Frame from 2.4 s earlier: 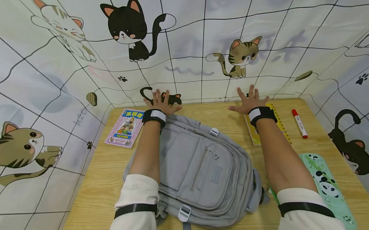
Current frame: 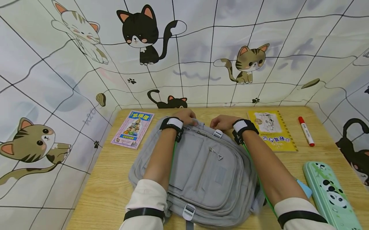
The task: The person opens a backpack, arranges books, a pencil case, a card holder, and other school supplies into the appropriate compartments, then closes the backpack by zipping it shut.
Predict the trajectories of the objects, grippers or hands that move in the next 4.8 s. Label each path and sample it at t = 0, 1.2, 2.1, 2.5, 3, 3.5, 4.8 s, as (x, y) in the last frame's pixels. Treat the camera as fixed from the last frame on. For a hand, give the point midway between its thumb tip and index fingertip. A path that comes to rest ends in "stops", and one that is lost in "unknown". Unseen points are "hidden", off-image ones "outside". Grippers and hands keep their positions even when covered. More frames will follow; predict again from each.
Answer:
grey backpack: (197, 171) (196, 163) (197, 159) (197, 159) (202, 159) stops
left hand: (199, 124) (191, 117) (187, 115) (189, 113) (188, 114) (189, 114) (237, 125)
right hand: (215, 130) (227, 126) (240, 127) (240, 122) (244, 122) (250, 126) (252, 136)

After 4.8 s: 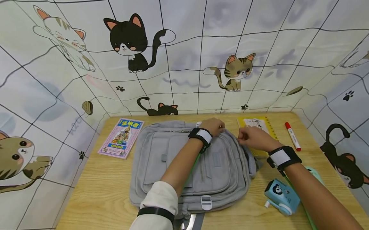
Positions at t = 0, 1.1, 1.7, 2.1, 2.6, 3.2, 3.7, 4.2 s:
grey backpack: (193, 166) (192, 167) (192, 167) (193, 167) (194, 166) (204, 168) stops
left hand: (227, 130) (227, 130) (227, 130) (226, 128) (193, 160) (200, 161) (192, 180) (180, 172)
right hand: (242, 141) (247, 161) (248, 165) (243, 157) (222, 129) (242, 147) (221, 131) (224, 139)

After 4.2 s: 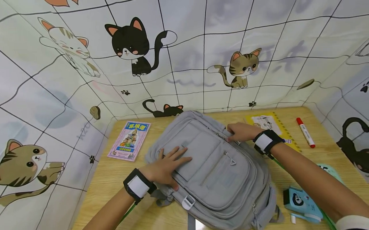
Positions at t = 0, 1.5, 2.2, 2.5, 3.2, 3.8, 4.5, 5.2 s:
grey backpack: (210, 169) (210, 161) stops
left hand: (187, 173) (212, 204) (202, 207) (206, 208) (198, 207) (184, 200) (181, 195) (168, 181)

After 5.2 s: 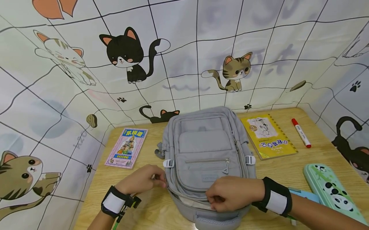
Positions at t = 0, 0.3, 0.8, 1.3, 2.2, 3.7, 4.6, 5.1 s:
pink book with blue title: (127, 148) (127, 148) (127, 148) (127, 148) (127, 148) hidden (128, 145) (126, 137)
left hand: (167, 186) (166, 177) (165, 163) (165, 158) (190, 174) unknown
right hand: (217, 207) (218, 206) (218, 204) (219, 206) (210, 157) (221, 147) stops

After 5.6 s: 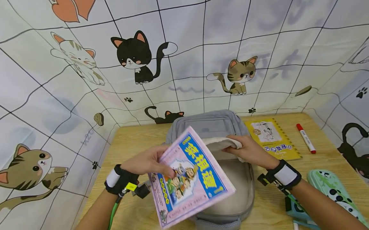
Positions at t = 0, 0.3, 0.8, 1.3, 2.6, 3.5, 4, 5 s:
grey backpack: (218, 157) (210, 160) (208, 156) (210, 159) (211, 162) (211, 159) (212, 163) (211, 165)
pink book with blue title: (189, 178) (212, 205) (207, 191) (199, 175) (217, 170) (221, 163) (211, 164) (211, 164)
left hand: (180, 166) (207, 193) (206, 181) (200, 164) (218, 177) (219, 177) (193, 149) (195, 146)
right hand: (224, 147) (224, 146) (224, 143) (224, 143) (225, 146) (226, 147) (225, 148) (273, 135)

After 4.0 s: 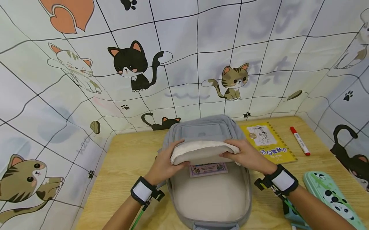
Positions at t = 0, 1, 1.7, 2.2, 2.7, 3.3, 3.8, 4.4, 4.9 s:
grey backpack: (209, 167) (208, 169) (208, 169) (208, 169) (208, 158) (206, 160) (207, 161) (207, 162) (208, 164)
yellow book: (267, 142) (266, 144) (267, 139) (244, 163) (199, 211) (216, 187) (215, 176) (212, 177) (207, 172)
left hand: (190, 153) (191, 150) (192, 149) (192, 148) (192, 141) (190, 142) (191, 143) (192, 145) (192, 147)
right hand: (221, 152) (268, 138) (270, 130) unknown

